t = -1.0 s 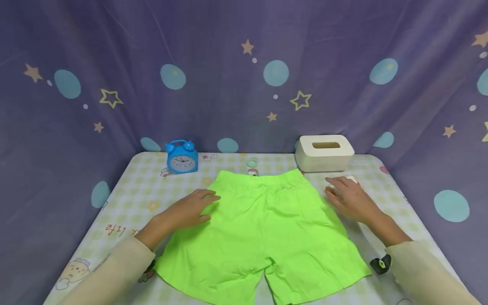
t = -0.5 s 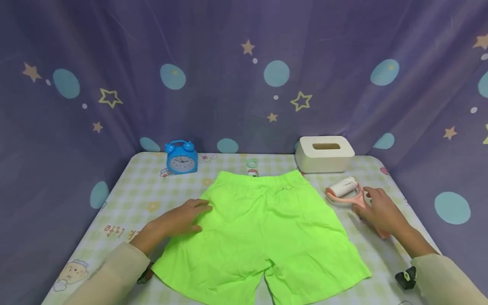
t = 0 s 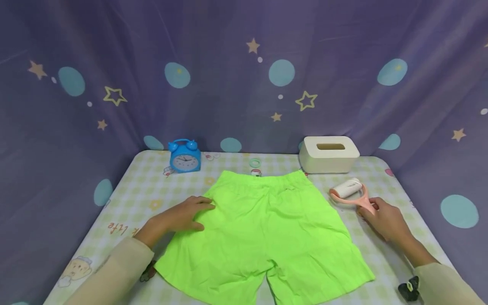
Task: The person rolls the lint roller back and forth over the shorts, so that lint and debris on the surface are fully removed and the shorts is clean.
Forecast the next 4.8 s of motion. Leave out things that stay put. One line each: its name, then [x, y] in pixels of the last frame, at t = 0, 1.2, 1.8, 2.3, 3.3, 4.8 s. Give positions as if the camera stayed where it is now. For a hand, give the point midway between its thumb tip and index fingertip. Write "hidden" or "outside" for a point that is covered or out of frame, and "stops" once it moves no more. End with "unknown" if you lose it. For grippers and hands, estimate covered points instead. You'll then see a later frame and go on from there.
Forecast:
pink-handled lint roller: [352, 191] [335, 178] [261, 182] [233, 183] [225, 185] [268, 187]
right hand: [358, 206] [346, 187] [273, 184] [243, 184] [234, 185] [277, 188]

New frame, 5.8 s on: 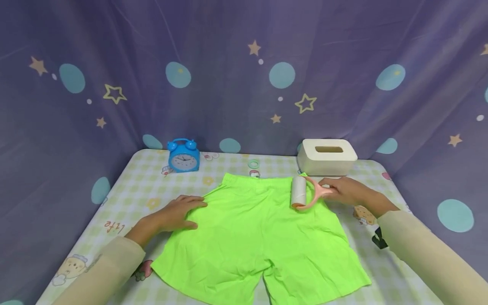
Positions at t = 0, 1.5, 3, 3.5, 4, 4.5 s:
pink-handled lint roller: [304, 191] [310, 195] [243, 200] [227, 200] [220, 199] [219, 199]
right hand: [314, 193] [319, 192] [252, 198] [236, 198] [229, 200] [230, 201]

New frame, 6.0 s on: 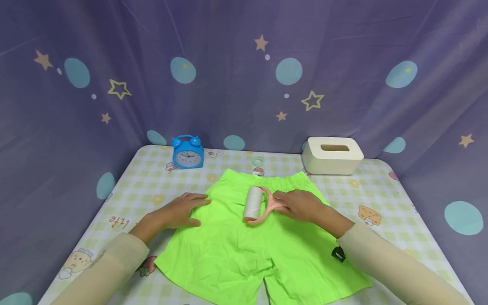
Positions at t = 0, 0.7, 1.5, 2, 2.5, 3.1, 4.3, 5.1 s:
pink-handled lint roller: [258, 204] [286, 210] [323, 219] [340, 221] [329, 222] [306, 223] [233, 228] [213, 229]
right hand: [271, 208] [298, 212] [335, 221] [352, 220] [341, 220] [318, 221] [247, 228] [227, 231]

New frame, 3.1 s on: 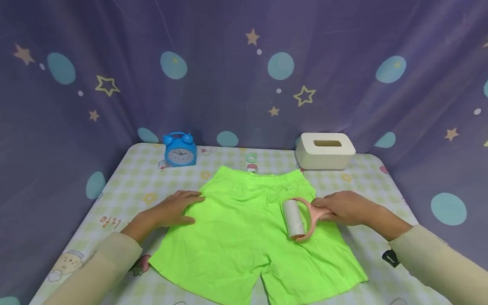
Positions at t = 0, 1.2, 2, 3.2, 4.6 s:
pink-handled lint roller: [300, 219] [227, 225] [207, 227] [219, 230] [301, 243]
right hand: [312, 216] [242, 225] [221, 228] [232, 233] [316, 249]

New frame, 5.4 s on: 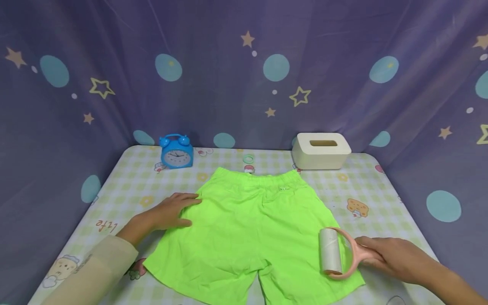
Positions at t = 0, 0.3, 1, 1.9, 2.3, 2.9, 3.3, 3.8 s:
pink-handled lint roller: [337, 252] [350, 254] [325, 252] [281, 254] [262, 256] [219, 262] [193, 266] [167, 270]
right hand: [351, 254] [366, 257] [338, 252] [294, 253] [276, 255] [236, 260] [209, 263] [184, 266]

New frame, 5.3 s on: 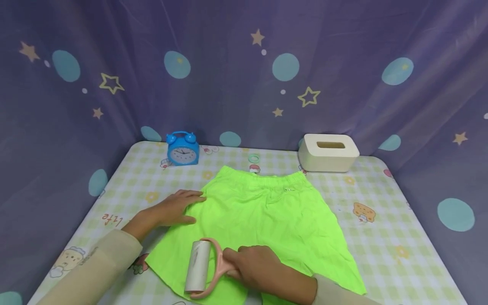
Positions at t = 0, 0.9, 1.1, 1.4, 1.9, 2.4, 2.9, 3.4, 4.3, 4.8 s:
pink-handled lint roller: [204, 267] [250, 270] [258, 273] [270, 274] [288, 273] [314, 274] [346, 274] [361, 272] [342, 203] [343, 185]
right hand: [223, 267] [267, 277] [275, 278] [284, 277] [300, 271] [326, 272] [360, 273] [374, 273] [355, 213] [353, 196]

